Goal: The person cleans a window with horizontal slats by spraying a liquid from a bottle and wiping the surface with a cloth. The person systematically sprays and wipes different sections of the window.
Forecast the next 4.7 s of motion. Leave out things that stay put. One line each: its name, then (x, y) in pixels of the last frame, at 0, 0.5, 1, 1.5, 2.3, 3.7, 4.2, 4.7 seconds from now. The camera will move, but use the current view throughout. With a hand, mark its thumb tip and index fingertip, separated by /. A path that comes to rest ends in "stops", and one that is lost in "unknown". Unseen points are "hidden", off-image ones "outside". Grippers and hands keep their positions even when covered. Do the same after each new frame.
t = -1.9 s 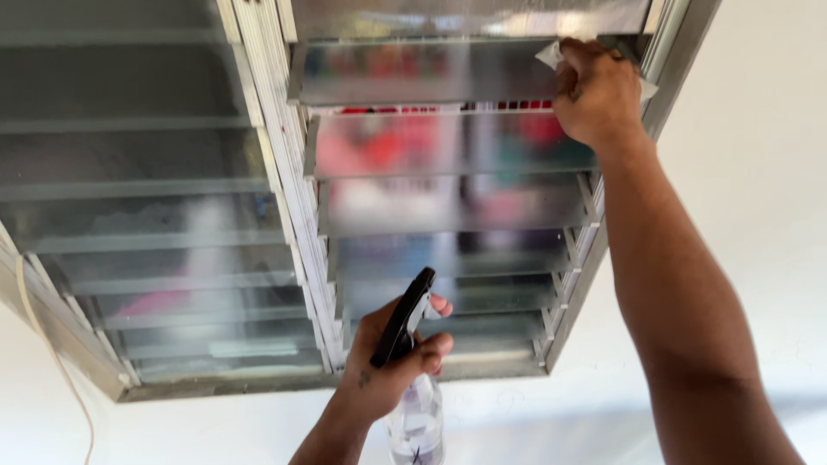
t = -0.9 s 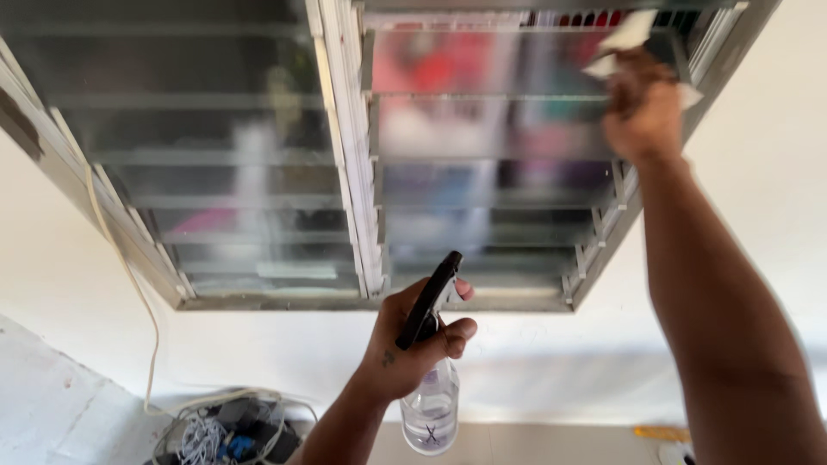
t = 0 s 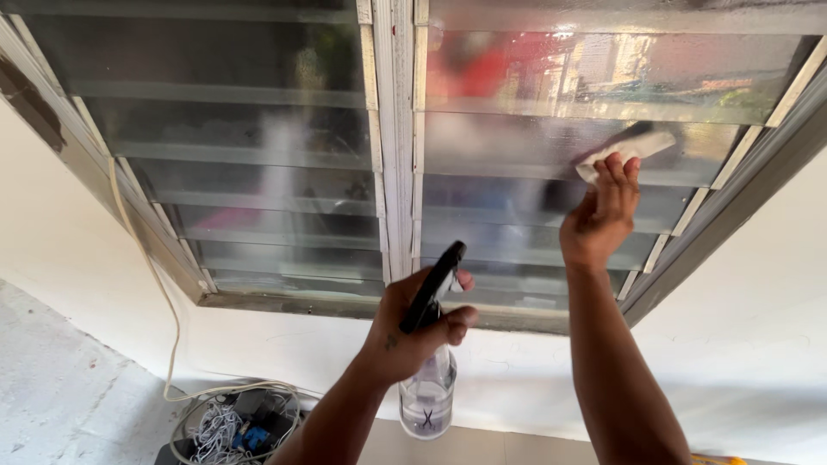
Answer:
clear spray bottle with black trigger: (428, 345) (386, 312) (342, 303) (326, 314) (320, 328) (251, 249) (275, 229) (324, 282)
white cloth: (623, 151) (434, 42) (443, 77) (460, 184) (453, 175) (399, 67) outside (418, 88)
left hand: (459, 320)/(464, 286) (413, 290)/(420, 256) (376, 281)/(384, 253) (366, 291)/(372, 272) (359, 310)/(366, 290) (295, 215)/(297, 189) (317, 188)/(320, 165) (364, 260)/(361, 244)
right hand: (603, 185)/(600, 162) (431, 80)/(426, 41) (466, 103)/(448, 72) (454, 201)/(449, 186) (450, 198)/(446, 185) (389, 104)/(373, 57) (420, 36)/outside (440, 107)/(422, 73)

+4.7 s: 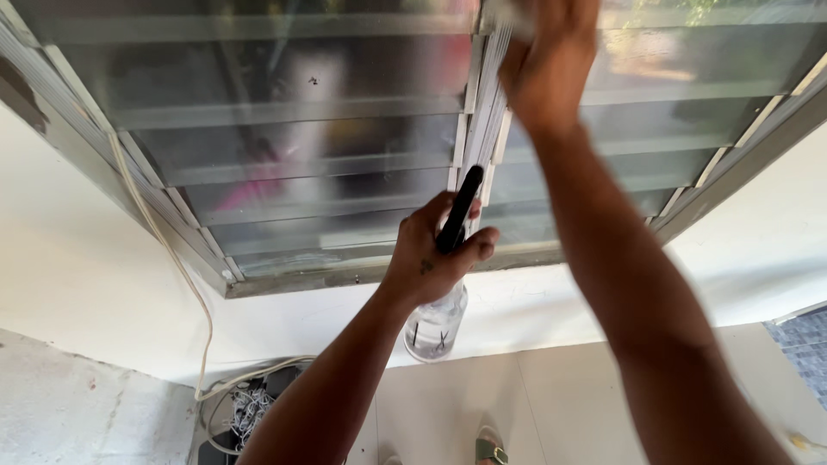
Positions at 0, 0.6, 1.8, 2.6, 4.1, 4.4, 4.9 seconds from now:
clear spray bottle with black trigger: (443, 271) (423, 329) (586, 297) (704, 231) (630, 218) (621, 227) (599, 253)
white cloth: (510, 15) (460, 232) (689, 166) outside (753, 112) outside (689, 183)
left hand: (493, 237)/(476, 219) (463, 298)/(450, 277) (652, 276)/(639, 257) (791, 212)/(787, 185) (719, 195)/(703, 181) (692, 210)/(689, 193) (666, 245)/(658, 226)
right hand: (536, 38)/outside (451, 243)/(449, 230) (696, 164)/(713, 142) outside (735, 138)/(756, 106) outside (682, 198)/(690, 188)

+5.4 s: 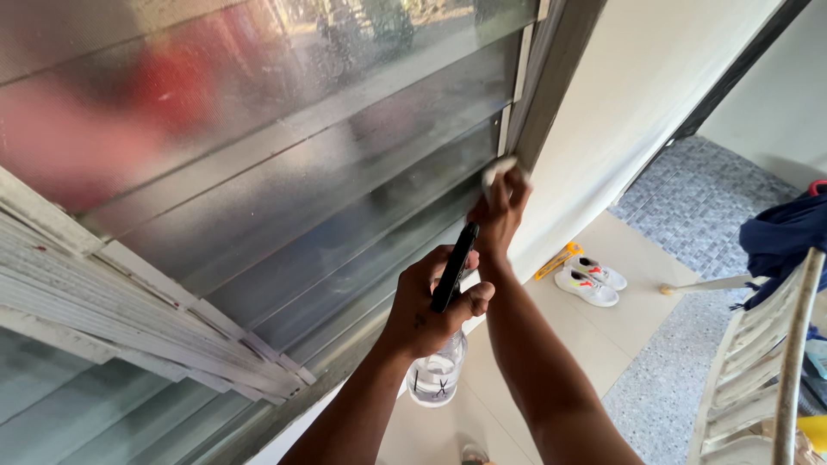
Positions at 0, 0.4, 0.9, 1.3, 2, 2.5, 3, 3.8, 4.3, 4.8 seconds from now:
clear spray bottle with black trigger: (441, 323) (423, 330) (435, 342) (447, 345) (464, 354) (440, 402) outside (427, 427) (450, 408) (440, 420)
white cloth: (501, 174) (511, 203) (465, 231) (475, 203) (422, 240) (387, 258) (417, 246) (367, 286) (441, 217) (448, 226)
left hand: (486, 288)/(476, 266) (452, 300)/(449, 277) (473, 305)/(461, 286) (472, 308)/(464, 289) (482, 315)/(464, 301) (456, 359)/(438, 342) (422, 418)/(404, 395) (448, 387)/(431, 356) (471, 362)/(451, 342) (454, 377)/(436, 352)
right hand: (490, 200)/(498, 173) (504, 214)/(507, 224) (463, 237)/(460, 230) (463, 212)/(475, 210) (421, 259)/(422, 242) (404, 263)/(403, 245) (398, 257)/(397, 255) (380, 285)/(379, 266) (429, 220)/(441, 213) (440, 232)/(445, 219)

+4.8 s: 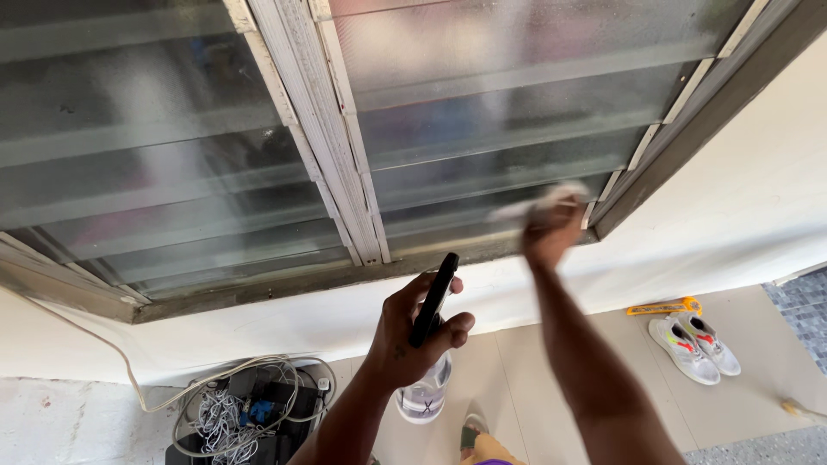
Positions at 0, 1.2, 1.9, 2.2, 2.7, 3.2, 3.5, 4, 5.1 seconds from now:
clear spray bottle with black trigger: (424, 346) (425, 354) (455, 357) (450, 350) (471, 352) (459, 356) (454, 344) (468, 341) (448, 323)
white cloth: (549, 201) (597, 156) (656, 115) (427, 156) (529, 130) (673, 47) (469, 78) (523, 86) outside
left hand: (460, 319)/(458, 287) (463, 330)/(460, 292) (496, 332)/(496, 292) (501, 325)/(490, 283) (519, 326)/(512, 284) (509, 331)/(498, 286) (505, 321)/(493, 274) (518, 315)/(509, 270) (480, 307)/(491, 237)
right hand: (537, 203)/(550, 194) (557, 181)/(569, 160) (612, 131)/(656, 103) (410, 189)/(411, 150) (506, 161)/(515, 133) (594, 80)/(663, 33) (430, 143)/(449, 72) (527, 113)/(533, 83) outside

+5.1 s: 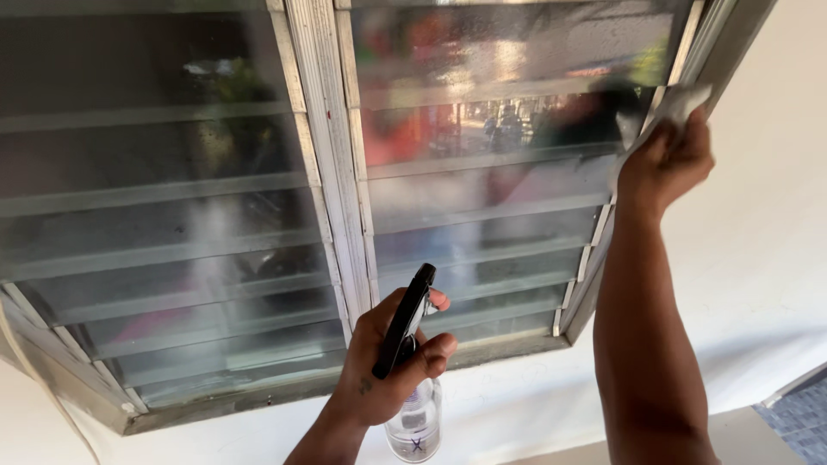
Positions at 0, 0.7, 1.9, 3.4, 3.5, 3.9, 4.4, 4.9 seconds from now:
clear spray bottle with black trigger: (412, 369) (433, 365) (337, 394) (326, 431) (332, 433) (321, 447) (323, 449) (321, 455)
white cloth: (669, 110) (697, 69) (377, 128) (357, 221) (365, 174) (368, 309) (376, 310) (380, 286)
left hand: (436, 357)/(442, 304) (452, 354)/(463, 298) (366, 362)/(361, 317) (366, 383)/(357, 357) (371, 388)/(359, 362) (363, 400)/(351, 376) (364, 407)/(352, 380) (359, 414)/(353, 388)
right hand: (657, 128)/(665, 103) (614, 93)/(654, 56) (360, 145)/(339, 125) (392, 228)/(366, 216) (401, 171)/(381, 167) (382, 295)/(364, 292) (380, 302)/(368, 303) (382, 284)/(369, 285)

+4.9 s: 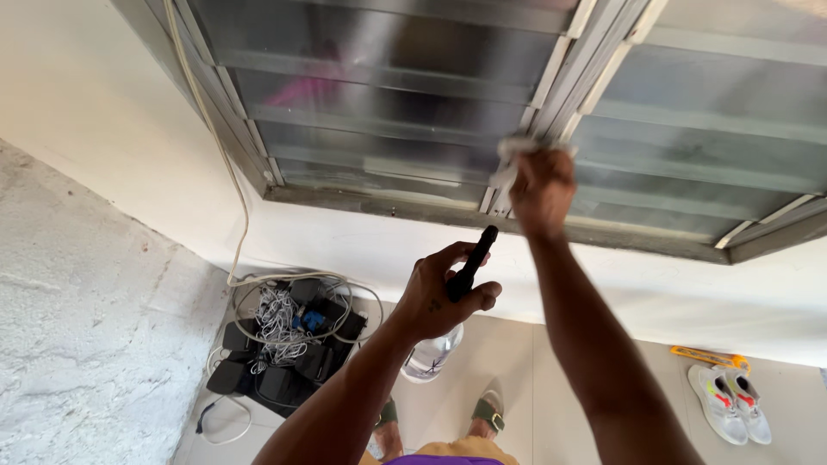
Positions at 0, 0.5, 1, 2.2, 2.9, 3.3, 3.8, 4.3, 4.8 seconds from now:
clear spray bottle with black trigger: (445, 313) (436, 308) (433, 309) (455, 323) (274, 282) (177, 261) (182, 230) (174, 205) (210, 197)
white cloth: (527, 154) (556, 119) (519, 161) outside outside outside outside outside outside
left hand: (495, 288)/(485, 258) (481, 288)/(473, 259) (480, 286)/(471, 259) (512, 293)/(491, 251) (328, 248)/(322, 205) (222, 226)/(220, 171) (229, 189)/(220, 132) (226, 161)/(208, 92) (261, 150)/(256, 81)
right hand: (529, 152)/(515, 149) (552, 142)/(540, 133) (537, 162)/(518, 156) (558, 45)/(547, 17) (400, 21)/outside (210, 15)/outside outside outside outside

